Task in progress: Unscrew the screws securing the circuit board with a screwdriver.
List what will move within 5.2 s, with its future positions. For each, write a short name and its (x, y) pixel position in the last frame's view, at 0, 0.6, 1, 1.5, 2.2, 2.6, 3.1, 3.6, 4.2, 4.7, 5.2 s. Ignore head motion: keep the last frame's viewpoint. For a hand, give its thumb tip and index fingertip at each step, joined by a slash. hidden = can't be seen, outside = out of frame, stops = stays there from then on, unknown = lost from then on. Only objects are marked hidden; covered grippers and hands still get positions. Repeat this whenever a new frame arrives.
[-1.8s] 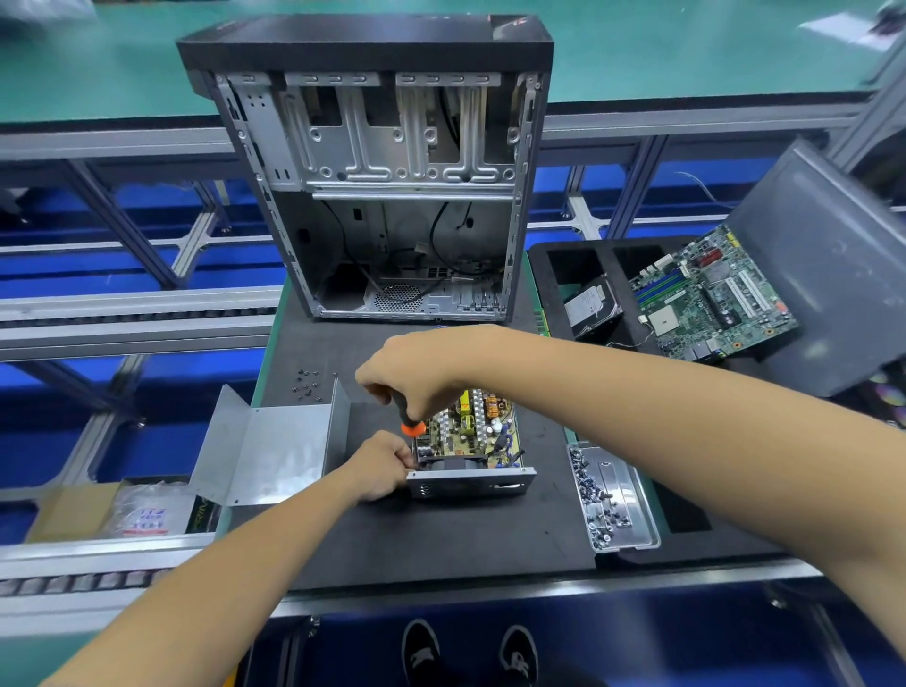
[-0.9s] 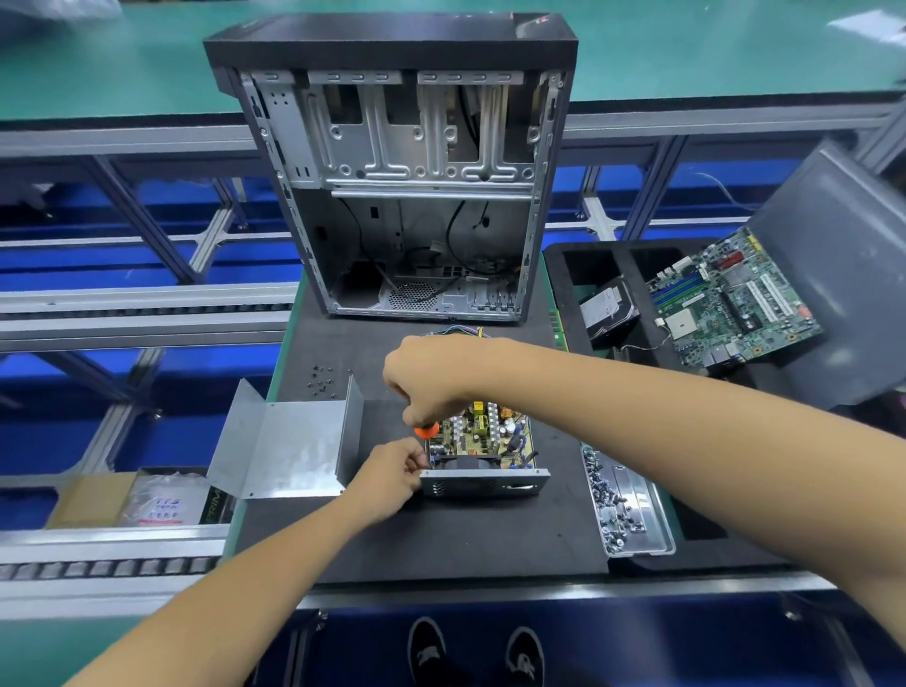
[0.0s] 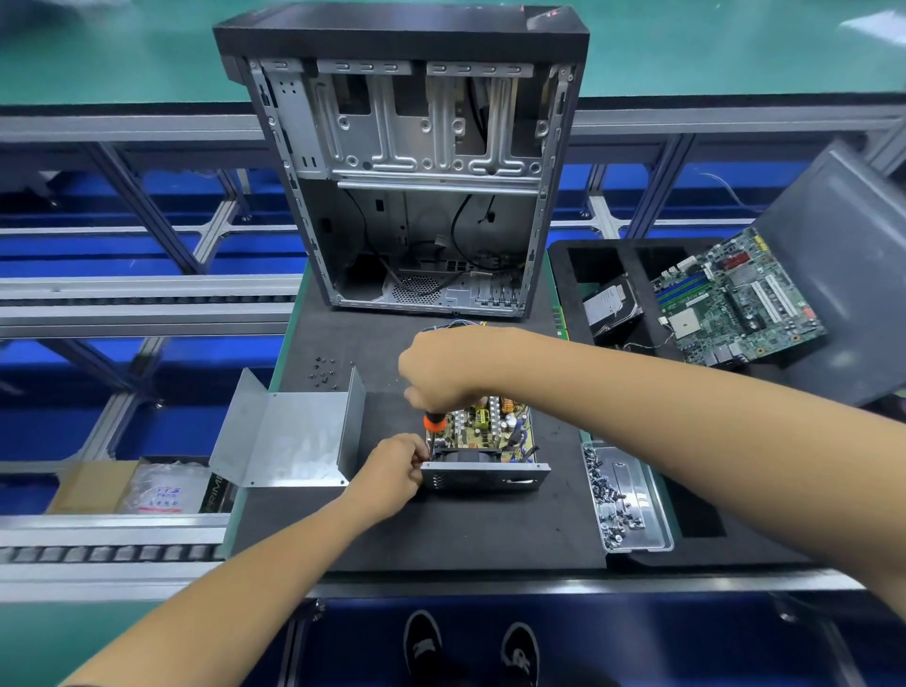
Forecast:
orange and black screwdriver: (435, 422) (429, 420) (424, 425) (435, 428) (444, 417) (446, 419) (444, 426) (421, 375) (399, 340) (393, 334) (465, 322)
left hand: (403, 466)/(424, 462) (405, 468)/(427, 463) (406, 465)/(424, 466) (404, 464)/(418, 467) (405, 460)/(421, 464) (415, 458)/(419, 461) (408, 428)/(422, 436) (360, 334)/(363, 337) (335, 340)/(344, 345) (336, 340)/(344, 348) (467, 313)/(451, 326)
right hand: (414, 385)/(441, 390) (395, 387)/(426, 385) (378, 410)/(423, 394) (412, 412)/(430, 399) (430, 397)/(442, 379) (432, 401)/(443, 385) (433, 411)/(440, 399) (415, 347)/(440, 342) (403, 325)/(425, 318) (398, 324)/(419, 316) (470, 283)/(478, 282)

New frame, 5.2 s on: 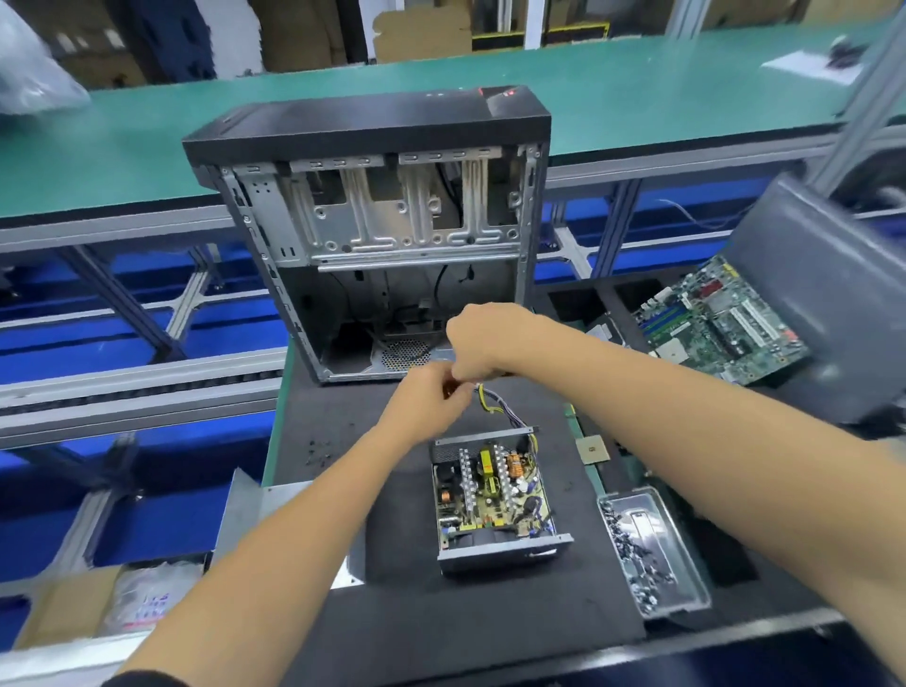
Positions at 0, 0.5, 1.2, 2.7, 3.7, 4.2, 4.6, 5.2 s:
orange and black screwdriver: (466, 396) (546, 374) (582, 385) (582, 383) (570, 386) (574, 388) (573, 389) (561, 389)
left hand: (465, 382)/(452, 399) (523, 406)/(492, 422) (550, 441)/(549, 419) (580, 432)/(552, 436) (506, 422)/(480, 448) (537, 443)/(515, 427) (528, 459)/(518, 438) (521, 453)/(510, 450)
right hand: (466, 357)/(475, 356) (547, 349)/(563, 353) (568, 361)/(584, 359) (566, 360)/(583, 358) (550, 356)/(561, 357) (555, 360)/(568, 360) (552, 359)/(567, 359) (538, 360)/(542, 360)

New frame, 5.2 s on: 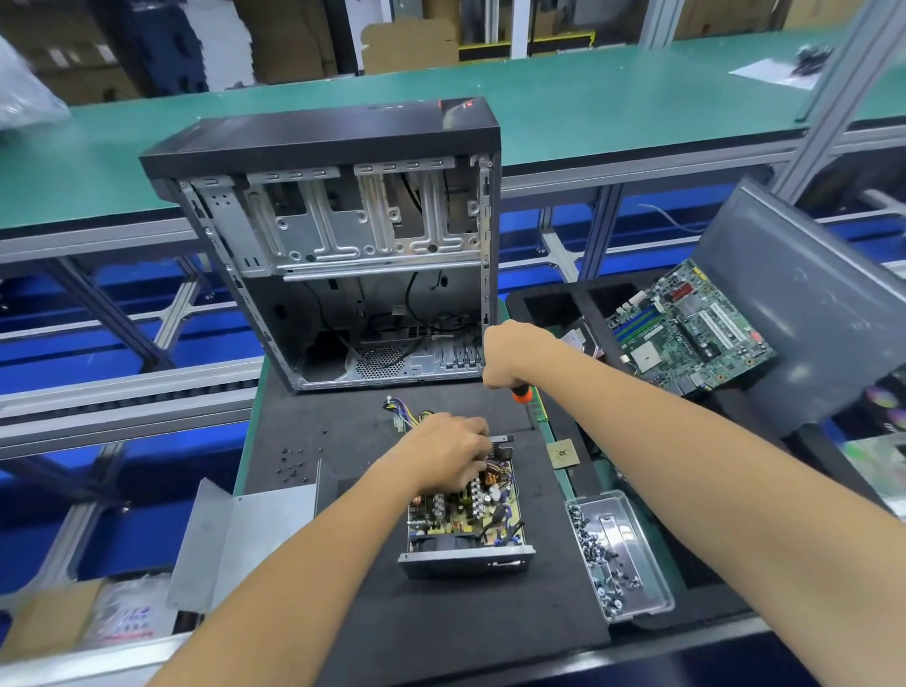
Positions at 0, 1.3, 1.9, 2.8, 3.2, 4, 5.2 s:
orange and black screwdriver: (522, 394) (493, 410) (494, 413) (486, 408) (486, 415) (480, 413) (486, 416)
left hand: (485, 458)/(475, 456) (472, 442)/(458, 449) (470, 440)/(457, 448) (487, 430)/(455, 439) (495, 427)/(454, 441) (498, 423)/(450, 444) (470, 437)/(453, 441)
right hand: (501, 366)/(504, 365) (482, 380)/(492, 381) (490, 400)/(493, 393) (493, 391)/(478, 389) (468, 387)/(480, 387) (486, 412)/(468, 401) (490, 402)/(467, 391)

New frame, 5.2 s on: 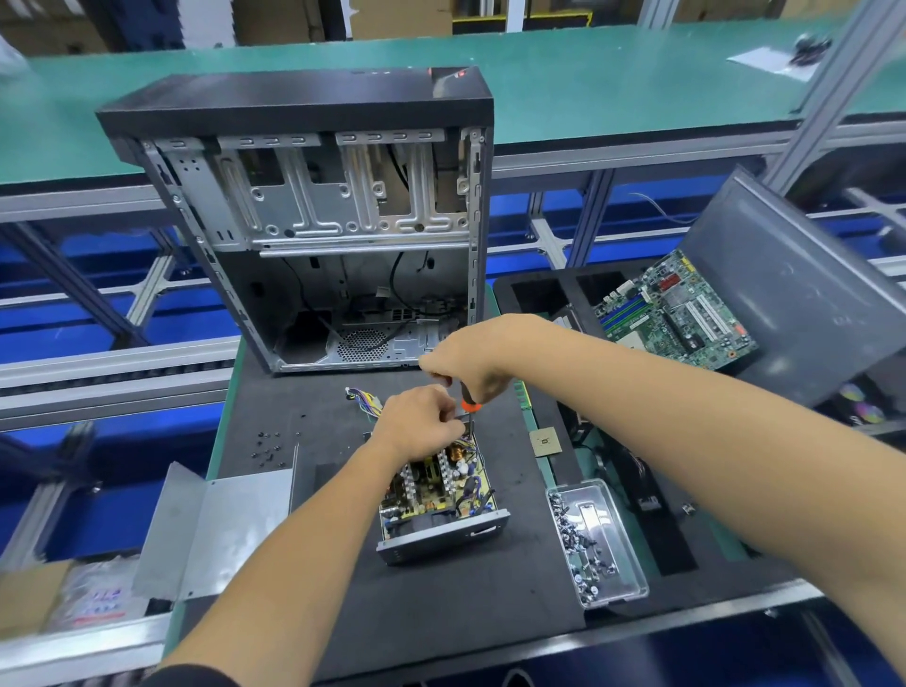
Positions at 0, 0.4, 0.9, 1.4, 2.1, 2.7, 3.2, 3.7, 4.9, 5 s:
left hand: (453, 424)/(435, 428) (455, 419)/(438, 425) (453, 423)/(434, 428) (454, 421)/(437, 426) (459, 420)/(439, 427) (460, 427)/(438, 428) (471, 431)/(464, 433) (464, 426)/(458, 427) stops
right hand: (474, 389)/(451, 378) (440, 388)/(448, 376) (468, 387)/(450, 380) (462, 382)/(455, 365) (472, 383)/(451, 367) (473, 384)/(457, 367) (474, 376)/(479, 368) (473, 373)/(474, 370) (481, 399)/(470, 375) (475, 396)/(473, 374)

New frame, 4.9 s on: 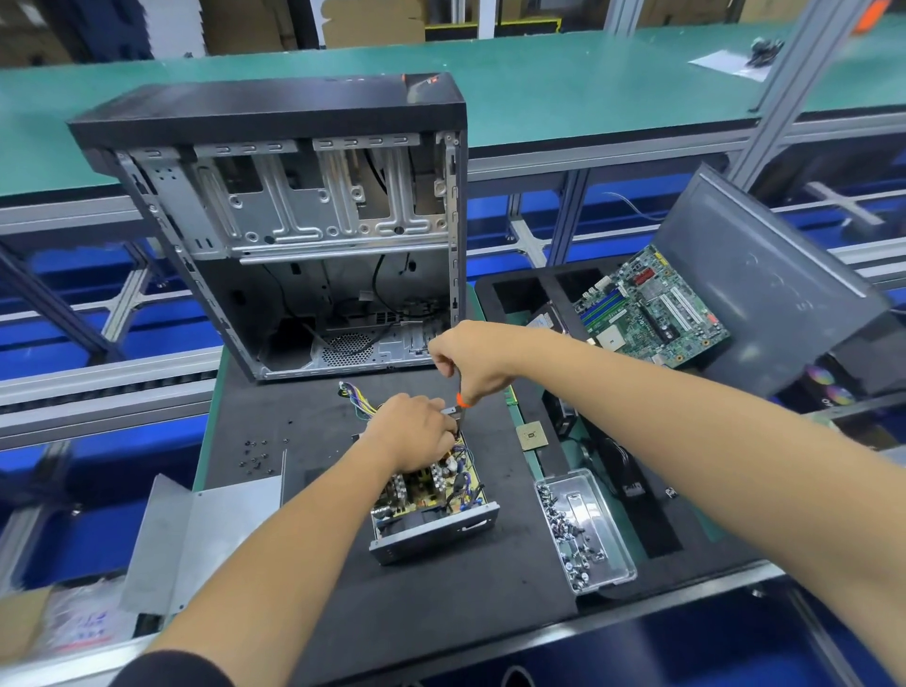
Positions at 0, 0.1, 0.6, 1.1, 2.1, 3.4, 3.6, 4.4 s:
right hand: (466, 395)/(455, 372) (461, 393)/(458, 371) (453, 398)/(446, 374) (451, 392)/(445, 377) (445, 390)/(455, 365) (470, 383)/(482, 376) stops

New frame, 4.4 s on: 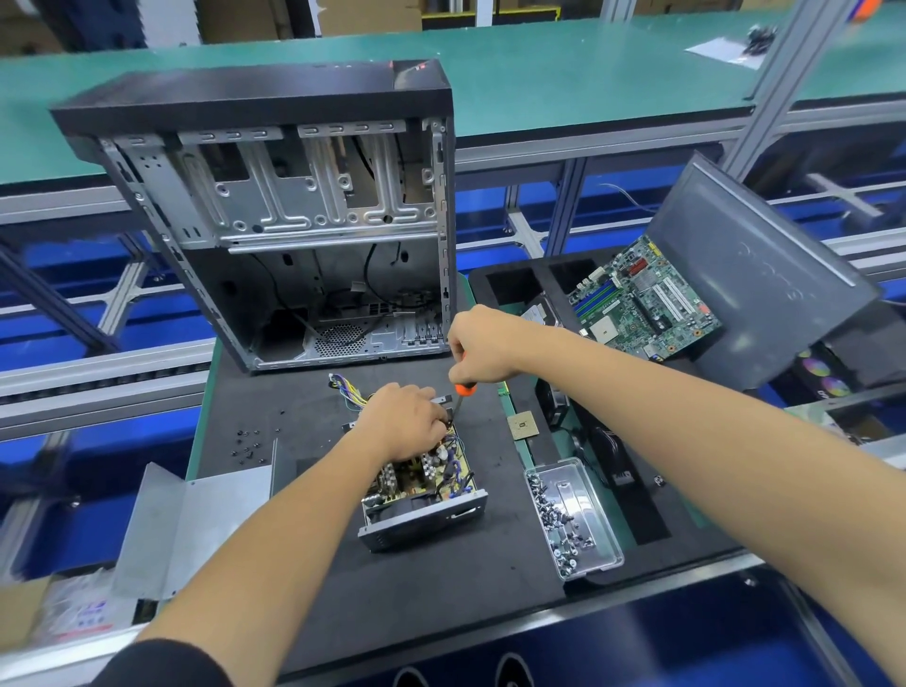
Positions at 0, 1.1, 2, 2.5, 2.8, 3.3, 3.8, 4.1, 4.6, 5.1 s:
orange and black screwdriver: (464, 388) (476, 358) (289, 377) (288, 366) (294, 364) (292, 363) (312, 367) (377, 345) (505, 396) (480, 430)
left hand: (442, 413)/(446, 411) (458, 417)/(444, 416) (218, 417)/(230, 410) (243, 426)/(249, 424) (244, 418)/(256, 416) (234, 417)/(251, 414) (238, 383)/(253, 382) (341, 360)/(344, 365) (458, 456)/(467, 454) (458, 473)/(451, 483)
right hand: (459, 370)/(474, 364) (476, 324)/(491, 332) (310, 383)/(323, 375) (308, 375)/(317, 362) (312, 372)/(320, 358) (311, 373)/(320, 355) (322, 373)/(348, 363) (386, 344)/(397, 334) (507, 374)/(515, 371) (473, 407)/(480, 405)

